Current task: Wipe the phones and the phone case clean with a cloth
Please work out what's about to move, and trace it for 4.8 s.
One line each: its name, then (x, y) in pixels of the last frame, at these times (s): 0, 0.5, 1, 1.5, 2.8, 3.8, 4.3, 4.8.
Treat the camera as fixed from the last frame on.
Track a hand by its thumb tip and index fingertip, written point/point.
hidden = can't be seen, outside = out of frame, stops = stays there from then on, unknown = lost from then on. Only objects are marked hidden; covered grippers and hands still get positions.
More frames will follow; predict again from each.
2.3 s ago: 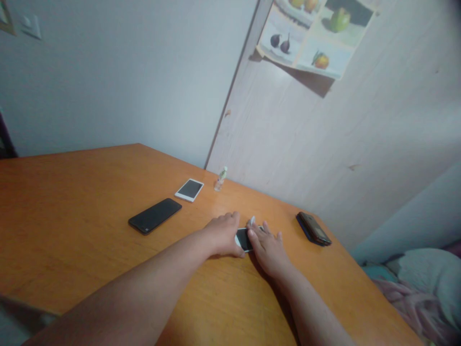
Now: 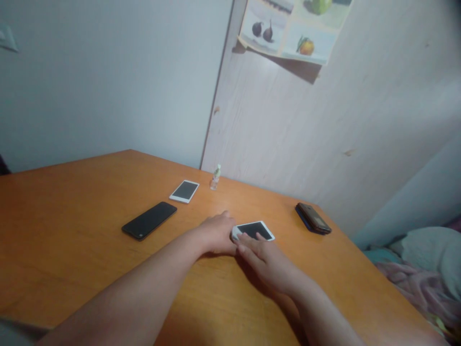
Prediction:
small white wiping cloth: (236, 234) (239, 227) (241, 222) (264, 233) (257, 224) hidden hidden (239, 240)
left hand: (242, 251)/(235, 237) (239, 246)/(237, 226) (239, 249)/(237, 225) (238, 251)/(235, 231) (240, 253)/(238, 223) (242, 253)/(236, 234) stops
right hand: (242, 247)/(230, 245) (236, 236)/(229, 229) (244, 234)/(237, 226) (268, 231)/(262, 230) (255, 229)/(254, 223) (252, 246)/(249, 233) (255, 256)/(247, 239) (250, 257)/(239, 243)

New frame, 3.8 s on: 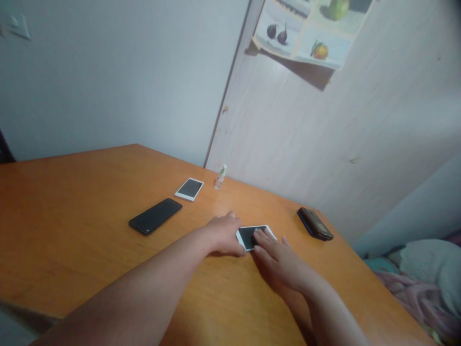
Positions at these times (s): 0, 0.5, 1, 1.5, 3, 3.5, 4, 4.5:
white smartphone: (255, 237) (255, 237) (257, 237) (255, 238) (259, 232) (261, 226) stops
small white wiping cloth: hidden hidden (243, 241) (249, 231) (279, 227) (279, 224) (253, 229) (253, 230)
left hand: (246, 255)/(240, 235) (245, 255)/(240, 236) (246, 255)/(240, 236) (245, 254)/(239, 236) (251, 238)/(241, 239) (248, 227)/(246, 230) (250, 229)/(248, 233) (250, 229)/(249, 234)
right hand: (256, 248)/(252, 234) (259, 258)/(251, 240) (254, 259)/(243, 244) (255, 243)/(248, 232) (282, 225)/(279, 222) (285, 220)/(283, 217) (262, 226)/(255, 224) (260, 227)/(253, 222)

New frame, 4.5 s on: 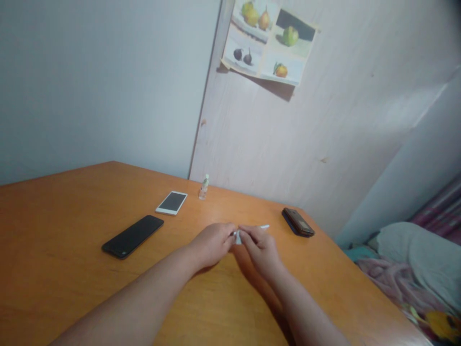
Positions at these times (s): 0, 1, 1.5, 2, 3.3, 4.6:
white smartphone: (248, 231) (245, 236) (240, 238) (238, 240) stops
small white wiping cloth: (238, 237) (261, 228) (251, 235) (249, 236) (244, 232) (241, 236)
left hand: (234, 237)/(235, 242) (234, 235)/(234, 240) (230, 234)/(228, 235) (236, 255)/(225, 239) (229, 261)/(222, 245) (226, 260)/(223, 242)
right hand: (244, 233)/(238, 229) (264, 221)/(261, 220) (253, 230)/(251, 229) (252, 231)/(250, 228) (241, 239)/(237, 234) (245, 241)/(240, 240)

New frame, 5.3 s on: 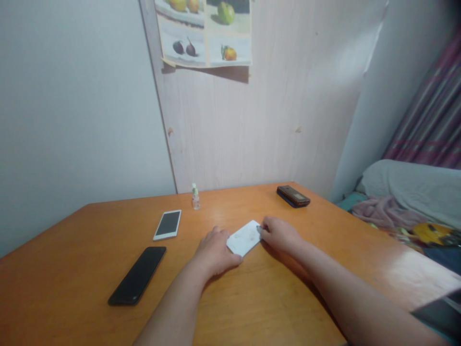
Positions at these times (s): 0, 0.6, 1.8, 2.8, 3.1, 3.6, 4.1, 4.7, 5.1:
small white wiping cloth: (259, 231) (249, 245) (254, 233) (248, 238) (232, 244) hidden hidden hidden (257, 230)
left hand: (240, 260)/(232, 245) (237, 258)/(233, 246) (238, 259)/(232, 247) (238, 256)/(232, 239) (238, 255)/(231, 231) (238, 257)/(233, 242) (239, 258)/(234, 247) stops
right hand: (260, 233)/(261, 235) (258, 252)/(255, 249) (259, 235)/(257, 237) (246, 235)/(243, 229) (237, 241)/(230, 235) (243, 235)/(239, 228) (251, 236)/(249, 228) (254, 237)/(254, 226) (255, 232)/(251, 228)

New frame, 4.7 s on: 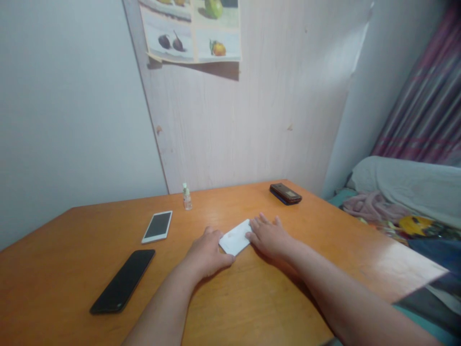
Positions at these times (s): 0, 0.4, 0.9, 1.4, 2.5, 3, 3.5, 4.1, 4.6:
white smartphone: (238, 237) (238, 238) (238, 239) (239, 231) (241, 230) (239, 230) (233, 226) (231, 221) (234, 219)
small white wiping cloth: hidden (249, 229) (250, 222) (250, 215) (250, 223) hidden hidden (255, 224) (257, 208)
left hand: (232, 259)/(226, 246) (232, 258)/(226, 246) (231, 252)/(223, 246) (230, 243)/(226, 230) (234, 237)/(229, 246) (233, 236)/(229, 244) (228, 232)/(222, 244) (225, 227)/(220, 238) (228, 227)/(222, 235)
right hand: (247, 236)/(247, 225) (247, 231)/(244, 228) (249, 229)/(246, 225) (253, 215)/(248, 209) (250, 222)/(241, 214) (246, 225)/(237, 215) unknown

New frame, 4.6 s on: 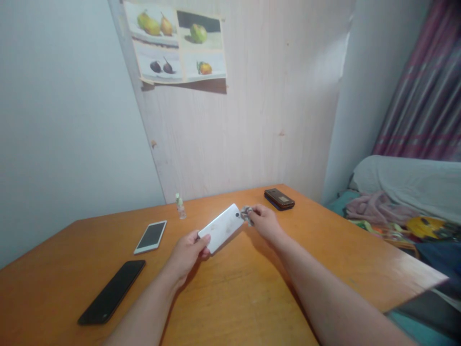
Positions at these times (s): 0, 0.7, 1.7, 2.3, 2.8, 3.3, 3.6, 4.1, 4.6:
white smartphone: (220, 228) (226, 228) (228, 233) (225, 234) (225, 233) (226, 220) (219, 218) (221, 275) outside
small white wiping cloth: (246, 215) (247, 207) (245, 219) (235, 222) (238, 219) (249, 205) (243, 210) (251, 258) outside
left hand: (213, 236)/(209, 244) (214, 237)/(210, 247) (217, 239)/(214, 250) (219, 242)/(220, 248) (219, 240)/(219, 249) (216, 227)/(215, 236) (210, 231)/(210, 235) (210, 313)/(203, 279) outside
right hand: (247, 213)/(244, 217) (246, 208)/(248, 216) (244, 209)/(245, 216) (236, 221)/(235, 227) (239, 217)/(238, 221) (253, 204)/(248, 208) (244, 208)/(242, 217) (252, 261)/(250, 272) unknown

